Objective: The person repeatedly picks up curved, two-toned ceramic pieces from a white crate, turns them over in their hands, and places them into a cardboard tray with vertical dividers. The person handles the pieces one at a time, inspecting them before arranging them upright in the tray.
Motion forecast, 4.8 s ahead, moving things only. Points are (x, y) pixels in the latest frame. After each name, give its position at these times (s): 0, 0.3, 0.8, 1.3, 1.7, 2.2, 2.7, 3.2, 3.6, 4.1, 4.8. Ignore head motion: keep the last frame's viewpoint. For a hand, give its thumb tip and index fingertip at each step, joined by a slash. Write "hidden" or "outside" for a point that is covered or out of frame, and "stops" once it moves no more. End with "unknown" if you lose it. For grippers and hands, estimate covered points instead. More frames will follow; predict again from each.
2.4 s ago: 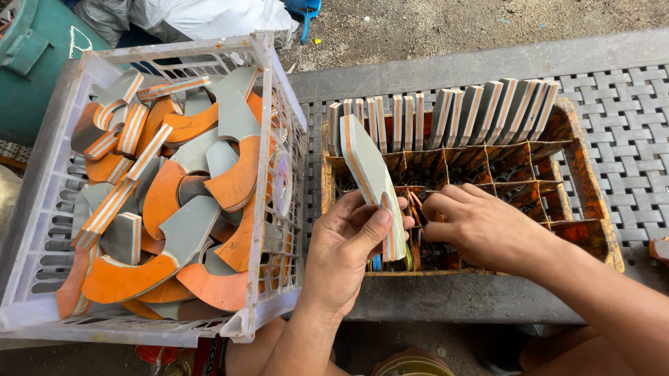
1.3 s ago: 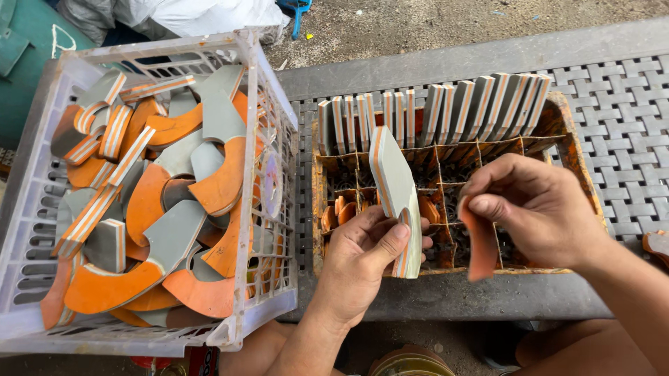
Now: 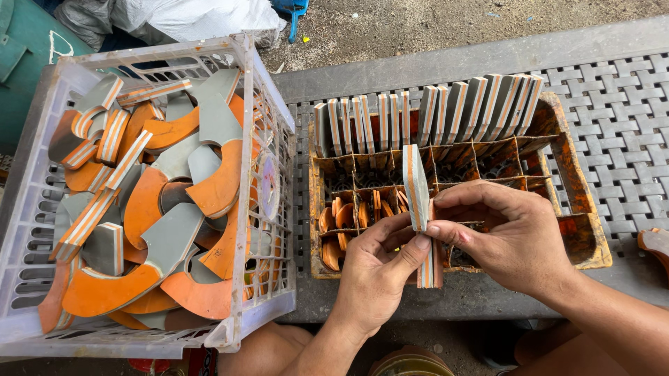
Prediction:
gray layered curved piece: (420, 214) (419, 215) (418, 213) (430, 228) (430, 201) (437, 209) (434, 205) (442, 194) (437, 187) (213, 82) (178, 130)
thin reddish-brown curved piece: (437, 251) (437, 251) (436, 254) (441, 273) (437, 247) (440, 242) (442, 237) (445, 232) (443, 233) (235, 141) (156, 172)
left hand: (422, 238)/(429, 218) (426, 241)/(430, 219) (428, 242)/(427, 217) (430, 262)/(419, 228) (438, 274)/(425, 252) (441, 308)/(446, 276) (452, 302)/(419, 269) (444, 260)/(422, 268) (446, 261)/(421, 263) (426, 270)/(397, 262) (438, 279)/(410, 264)
right hand: (436, 229)/(438, 203) (438, 229)/(438, 205) (435, 228)/(433, 197) (453, 242)/(425, 202) (448, 236)/(448, 221) (455, 247)/(455, 232) (448, 253)/(460, 241) (456, 216)/(444, 200) (446, 212)/(435, 194) (195, 88)/(214, 99) (557, 95)/(561, 57)

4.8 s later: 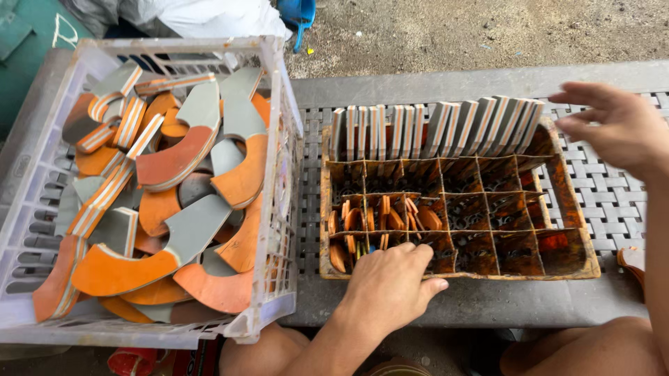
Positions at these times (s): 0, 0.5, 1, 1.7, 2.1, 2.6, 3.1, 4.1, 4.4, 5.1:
gray layered curved piece: hidden (630, 87) (423, 194) (381, 191) (401, 207) (423, 216) (471, 196) (481, 211) (482, 207) (463, 201)
thin orange curved piece: hidden hidden hidden hidden (439, 240) (443, 231) (448, 221) (440, 221) (442, 219) (444, 214)
left hand: (447, 285)/(418, 269) (447, 266)/(424, 263) (408, 213)/(391, 185) (384, 211)/(384, 194) (409, 229)/(420, 218) (439, 233)/(439, 234) (450, 248)/(440, 218) (447, 245)/(433, 214) (447, 245)/(434, 215) (445, 244)/(438, 225)
right hand: (559, 121)/(563, 88) (587, 115)/(583, 108) (479, 240)/(460, 215) (432, 263)/(417, 251) (469, 242)/(457, 231) (434, 255)/(420, 208) (465, 237)/(449, 202) (451, 230)/(447, 194) (450, 229)/(446, 201) (450, 228)/(443, 214)

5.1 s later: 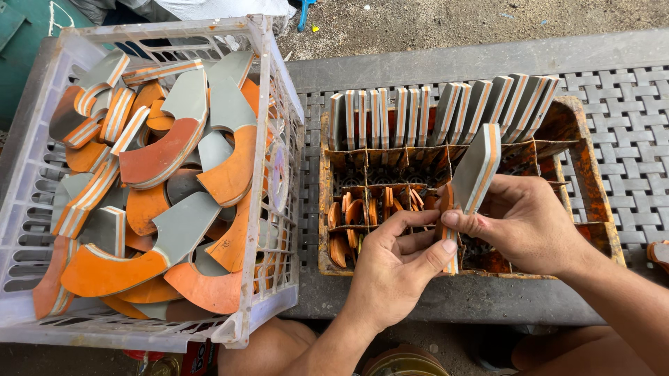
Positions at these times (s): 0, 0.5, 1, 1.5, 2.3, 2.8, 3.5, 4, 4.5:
gray layered curved piece: (467, 193) (469, 194) (473, 192) (442, 197) (497, 184) (499, 179) (442, 174) (425, 185) (452, 191)
thin orange curved piece: (446, 207) (446, 206) (447, 206) (454, 212) (466, 222) (468, 226) hidden hidden hidden
left hand: (445, 241)/(440, 219) (448, 244)/(441, 219) (445, 244)/(440, 223) (445, 252)/(435, 216) (451, 252)/(458, 238) (451, 248)/(458, 233) (468, 249)/(433, 207) (470, 258)/(455, 222) (474, 284)/(466, 235)
right hand: (452, 222)/(445, 206) (452, 222)/(448, 210) (454, 220)/(451, 203) (441, 218)/(443, 198) (482, 207)/(455, 195) (482, 211)/(444, 181) (456, 216)/(436, 197) (453, 224)/(429, 208) (463, 239)/(430, 216)

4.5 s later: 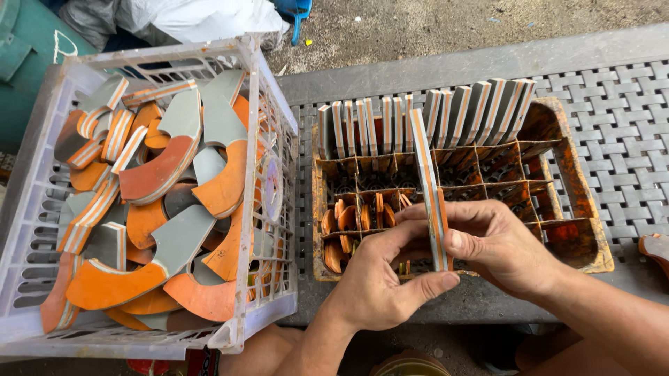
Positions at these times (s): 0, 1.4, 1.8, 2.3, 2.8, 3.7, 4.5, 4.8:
gray layered curved piece: (431, 193) (472, 192) (472, 199) (474, 209) (477, 171) (455, 187) (435, 190) (439, 198)
thin orange curved piece: hidden (433, 218) (431, 219) (434, 219) (445, 205) (438, 240) (427, 216) (422, 231)
left hand: (453, 282)/(446, 235) (439, 246)/(441, 235) (439, 246)/(439, 234) (433, 246)/(438, 234) (430, 239)/(421, 231) (465, 275)/(446, 222) (458, 259)/(423, 211) (434, 242)/(428, 236)
right hand: (443, 239)/(414, 218) (444, 213)/(428, 197) (441, 217)/(426, 202) (445, 228)/(426, 204) (452, 203)/(432, 200) (465, 211)/(434, 222) (452, 217)/(440, 204) (446, 217)/(433, 193)

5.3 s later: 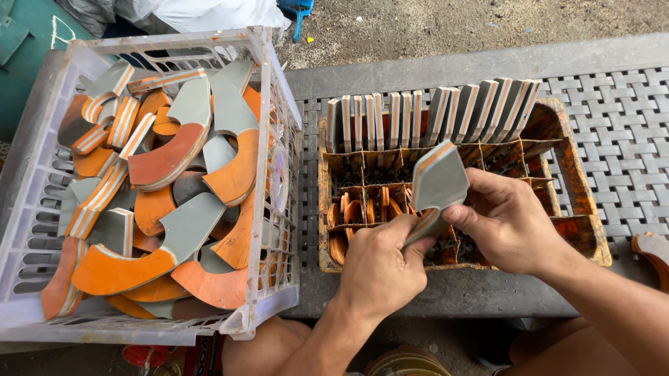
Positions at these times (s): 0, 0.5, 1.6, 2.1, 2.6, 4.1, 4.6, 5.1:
gray layered curved piece: (436, 196) (427, 230) (355, 187) (392, 195) (421, 207) (426, 210) (412, 201) (420, 208)
thin orange curved piece: (422, 253) (412, 281) (372, 246) (394, 258) (422, 266) (425, 277) (413, 262) (420, 274)
thin orange curved piece: hidden hidden hidden (474, 234) (442, 253) (444, 256) (433, 244) (438, 246)
left hand: (437, 235)/(432, 224) (428, 250)/(417, 224) (372, 212)/(374, 191) (401, 226)/(409, 209) (433, 236)/(437, 213) (437, 244)/(443, 223) (425, 234)/(430, 211) (431, 244)/(435, 223)
right hand: (447, 215)/(434, 194) (440, 227)/(415, 219) (423, 266)/(413, 264) (485, 202)/(482, 185) (448, 231)/(439, 205) (444, 230)/(440, 207) (451, 295)/(435, 178) (440, 301)/(434, 192)

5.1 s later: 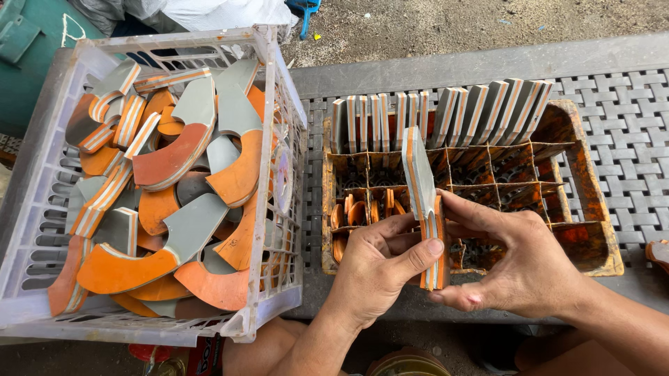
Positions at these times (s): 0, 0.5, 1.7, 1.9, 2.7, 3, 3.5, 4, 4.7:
gray layered curved piece: (424, 206) (408, 212) (449, 188) (447, 186) (426, 190) (427, 195) (404, 103) (134, 96) (134, 96)
thin orange curved piece: (423, 274) (412, 291) (448, 228) (447, 222) hidden hidden hidden hidden hidden
thin orange curved piece: (442, 245) (437, 265) (468, 224) (465, 222) (435, 223) (434, 229) (410, 170) (106, 128) (106, 128)
left hand: (435, 244)/(439, 222) (429, 254)/(435, 224) (468, 280)/(455, 237) (466, 278)/(457, 238) (450, 240)/(431, 208) (440, 243)/(427, 223) (411, 233)/(355, 192) (397, 254)/(368, 252) (424, 268)/(400, 227)
right hand: (444, 302)/(439, 189) (452, 316)/(440, 202) (460, 239)/(476, 225) (451, 232)/(478, 230) (460, 222)/(443, 196) (443, 224)/(433, 209) (395, 129)/(404, 132) (131, 76)/(178, 75) (579, 109)/(595, 72)

